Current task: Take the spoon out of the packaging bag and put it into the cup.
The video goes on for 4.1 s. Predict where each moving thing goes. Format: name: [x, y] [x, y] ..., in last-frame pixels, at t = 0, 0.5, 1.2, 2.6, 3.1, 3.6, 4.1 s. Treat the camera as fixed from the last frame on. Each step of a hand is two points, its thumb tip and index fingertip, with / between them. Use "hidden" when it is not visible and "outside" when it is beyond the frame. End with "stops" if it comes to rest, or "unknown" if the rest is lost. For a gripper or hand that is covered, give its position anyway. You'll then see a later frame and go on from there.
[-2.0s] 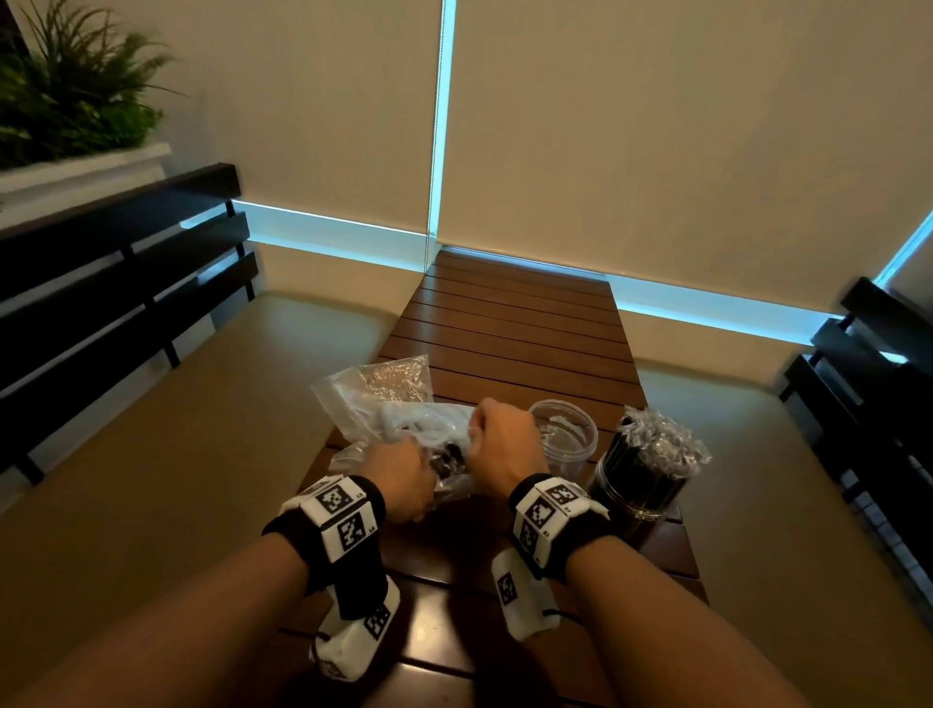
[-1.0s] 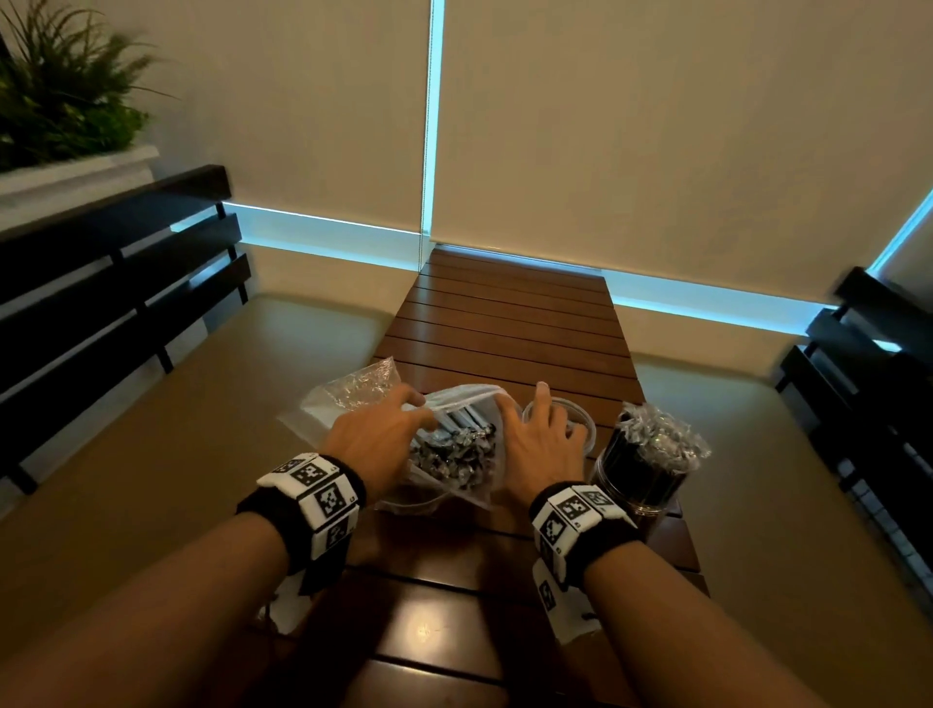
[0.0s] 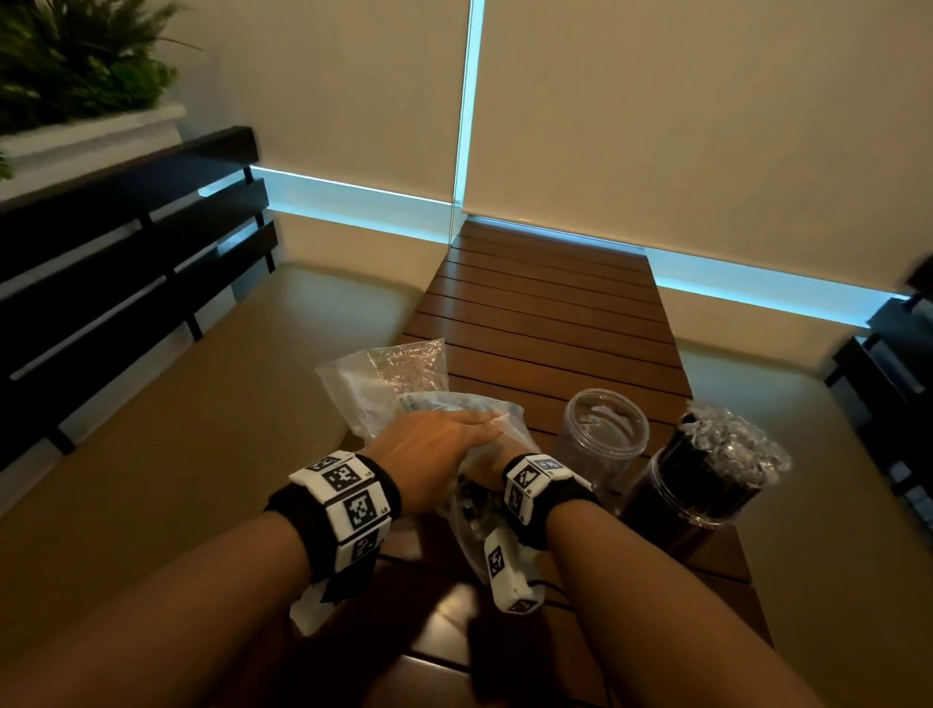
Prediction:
clear plastic bag of wrapped black utensils: [474, 455] [479, 453] [520, 486] [535, 509] stops
bunch of wrapped black utensils: hidden hidden [559, 472] [662, 392] [776, 375] [695, 389] [653, 461]
left hand: [467, 455]/[517, 417] [468, 453]/[512, 410] [507, 444]/[520, 431] [622, 404]/[597, 408] [599, 462]/[610, 399] [582, 463]/[587, 456] [580, 475]/[583, 479]
right hand: [484, 488]/[497, 447] [494, 495]/[499, 460] [569, 490]/[580, 477] [623, 300]/[634, 347] [717, 316]/[715, 345] [644, 347]/[671, 373] [643, 402]/[691, 356]

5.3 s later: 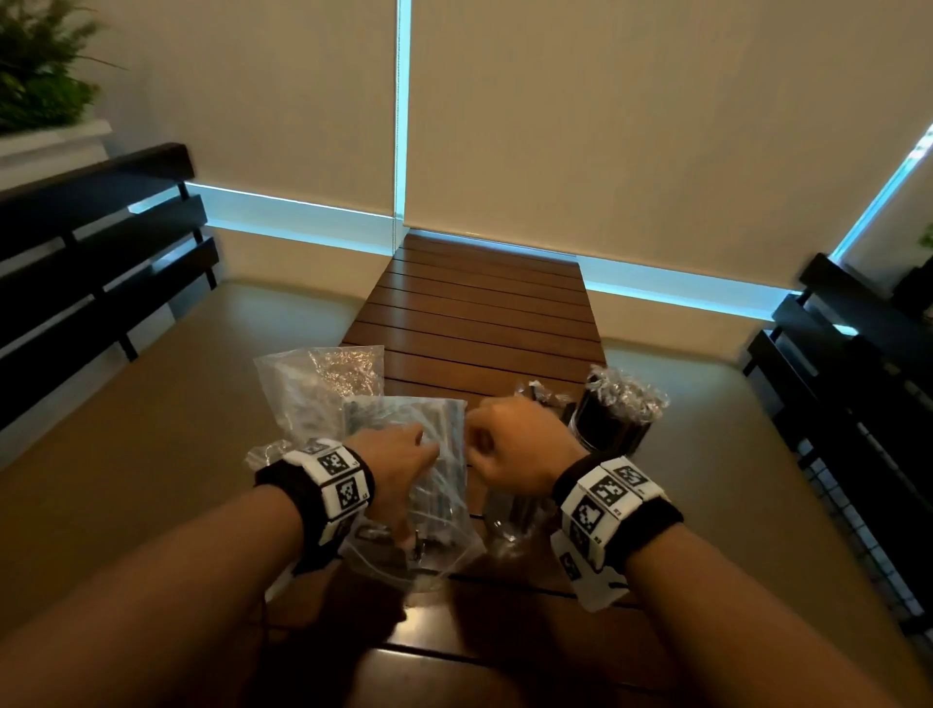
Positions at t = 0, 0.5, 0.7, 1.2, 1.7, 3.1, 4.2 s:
clear plastic bag of wrapped black utensils: [427, 482] [416, 459] [420, 464] [426, 462] [437, 468] [456, 495] [456, 495]
bunch of wrapped black utensils: hidden hidden hidden hidden [457, 482] [450, 370] [547, 350]
left hand: [410, 538]/[422, 469] [418, 447]/[429, 433] [406, 456]/[425, 448] [410, 463]/[419, 462] [427, 453]/[449, 449] [471, 386]/[444, 409] [508, 392]/[513, 400]
right hand: [469, 443]/[480, 455] [406, 482]/[409, 485] [398, 539]/[403, 514] [410, 485]/[414, 478] [470, 510]/[478, 500] [547, 339]/[535, 326] [482, 371]/[501, 358]

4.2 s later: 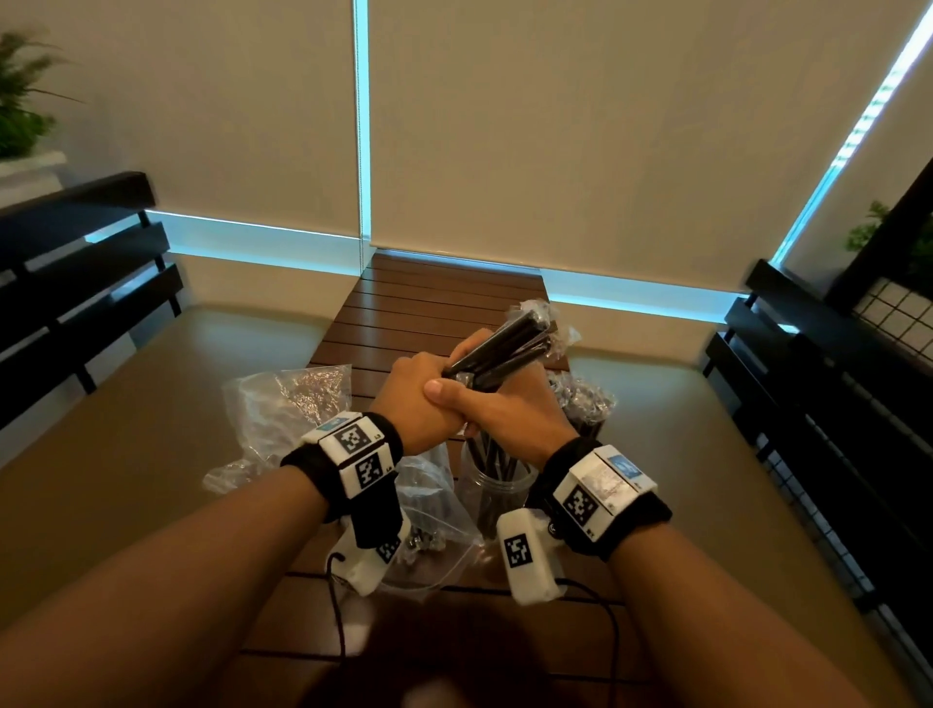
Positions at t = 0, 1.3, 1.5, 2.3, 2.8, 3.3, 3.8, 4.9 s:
clear plastic bag of wrapped black utensils: [426, 511] [426, 511] [426, 511] [426, 511] [426, 511] [412, 497] [390, 480] [380, 479]
bunch of wrapped black utensils: [493, 358] [505, 419] [499, 423] hidden hidden hidden hidden hidden
left hand: [460, 400]/[464, 406] [484, 430]/[492, 412] [489, 438]/[495, 424] [479, 451]/[464, 448] [477, 449]/[466, 458] [394, 545]/[397, 486] [375, 463]/[396, 460] [337, 459]/[347, 471]
right hand: [431, 380]/[449, 367] [477, 436]/[494, 433] [476, 448]/[483, 430] [480, 401]/[482, 406] [486, 425]/[482, 410] [426, 417]/[441, 430] [379, 496]/[382, 478] [367, 511]/[386, 497]

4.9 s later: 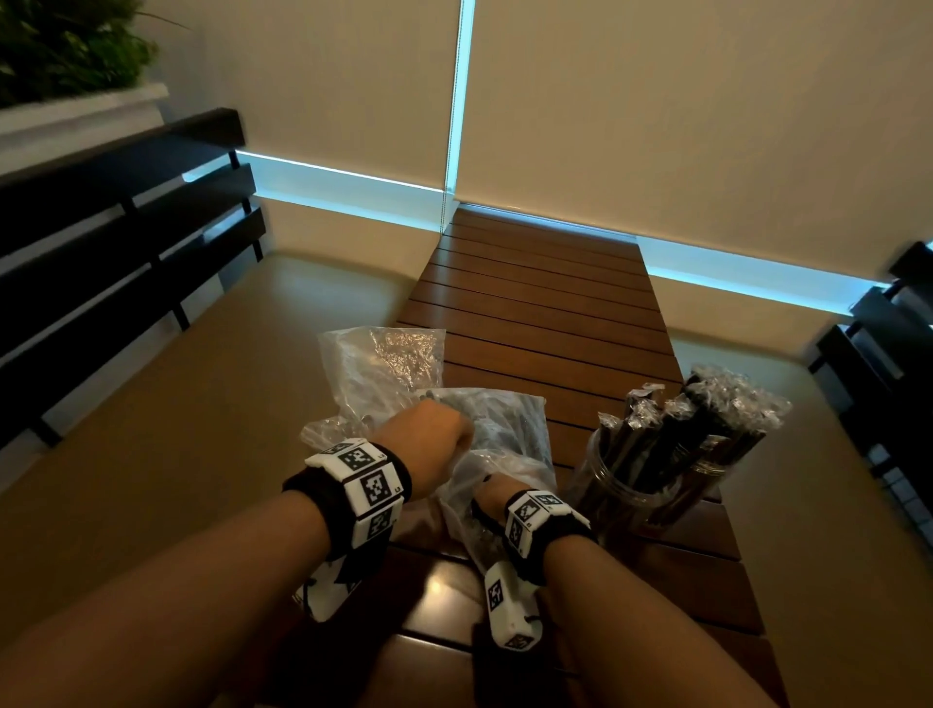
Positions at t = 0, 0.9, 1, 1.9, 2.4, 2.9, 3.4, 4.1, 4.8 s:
clear plastic bag of wrapped black utensils: [488, 460] [529, 505] [557, 520] [557, 520] [557, 520] [557, 520] [557, 520] [557, 520] [525, 476]
bunch of wrapped black utensils: hidden [647, 370] [625, 360] [634, 394] [729, 377] [703, 420] hidden hidden hidden
left hand: [455, 438]/[464, 451] [509, 470]/[520, 441] [586, 462]/[585, 420] [654, 418]/[632, 425] [724, 448]/[696, 395] [615, 486]/[618, 488] [610, 482]/[603, 488] [606, 490]/[598, 455] [517, 462]/[543, 449]
right hand: [467, 489]/[483, 475] [696, 417]/[704, 418] [664, 423]/[673, 427] [677, 288]/[613, 315] [734, 326]/[771, 354] [688, 391]/[719, 359] [653, 427]/[668, 401] [620, 410]/[635, 381] [486, 499]/[495, 474]

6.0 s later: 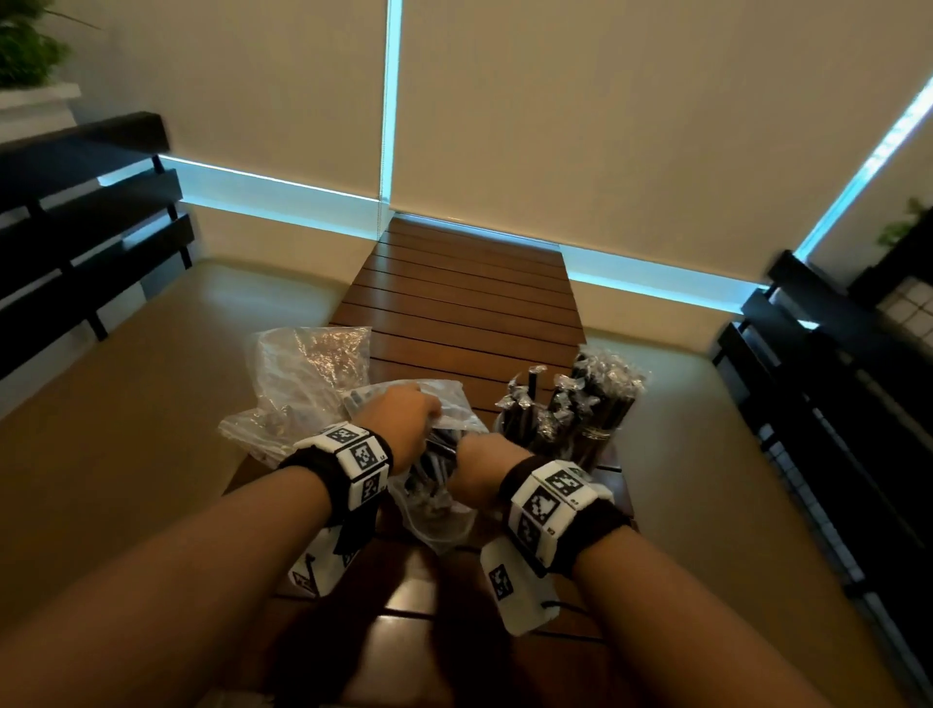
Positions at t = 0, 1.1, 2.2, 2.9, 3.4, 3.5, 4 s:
clear plastic bag of wrapped black utensils: [430, 460] [420, 426] stops
bunch of wrapped black utensils: [446, 448] [444, 297] [571, 350] [556, 399] hidden hidden hidden
left hand: [422, 420]/[439, 413] [500, 300]/[474, 333] [563, 433]/[538, 376] [511, 463]/[505, 458] [507, 451]/[503, 439] [501, 453]/[501, 434] [512, 461]/[497, 459]
right hand: [451, 477]/[458, 474] [435, 403]/[447, 373] [574, 303]/[593, 316] [531, 391]/[552, 394] [504, 393]/[492, 385] [497, 393]/[494, 370] [505, 418]/[509, 399]

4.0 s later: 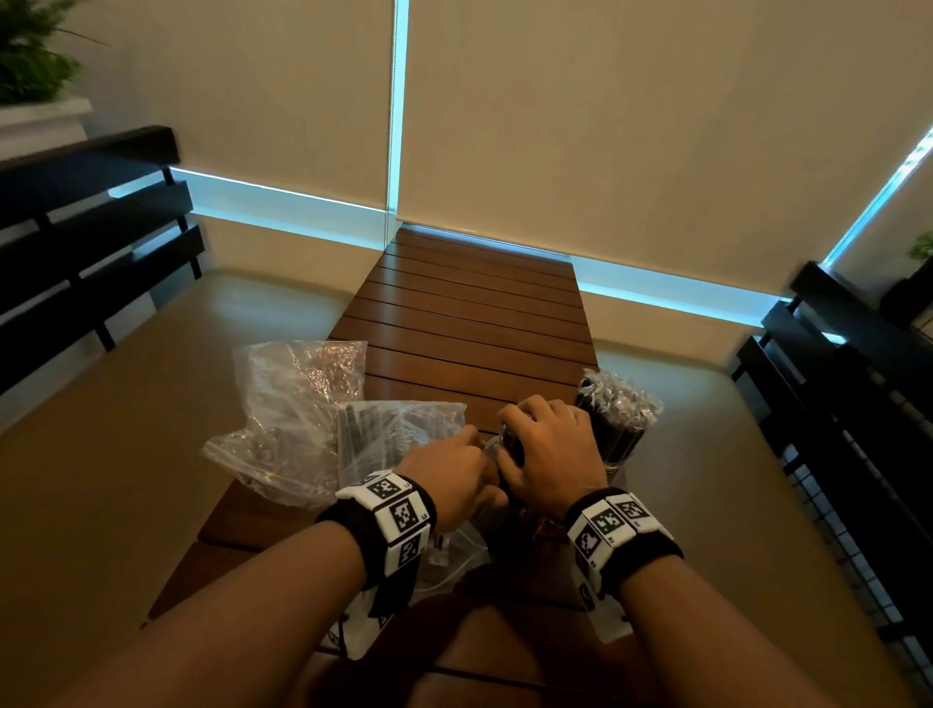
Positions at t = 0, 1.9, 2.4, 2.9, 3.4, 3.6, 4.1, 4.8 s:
clear plastic bag of wrapped black utensils: [401, 460] [395, 467] [395, 489] [407, 528] [408, 577] stops
bunch of wrapped black utensils: hidden hidden [411, 492] [474, 416] [427, 355] [468, 354] [486, 359] [540, 386]
left hand: [505, 497]/[491, 494] [378, 459]/[390, 459] [382, 453]/[399, 430] [436, 481]/[425, 420] [496, 313]/[460, 361] [541, 365]/[495, 386] [545, 354]/[507, 380] [582, 404]/[550, 341]
right hand: [499, 449]/[505, 427] [388, 491]/[386, 492] [427, 517]/[440, 510] [525, 465]/[541, 471] [420, 481]/[452, 453] [428, 452]/[452, 472] [483, 488]/[537, 410] [490, 452]/[515, 410]

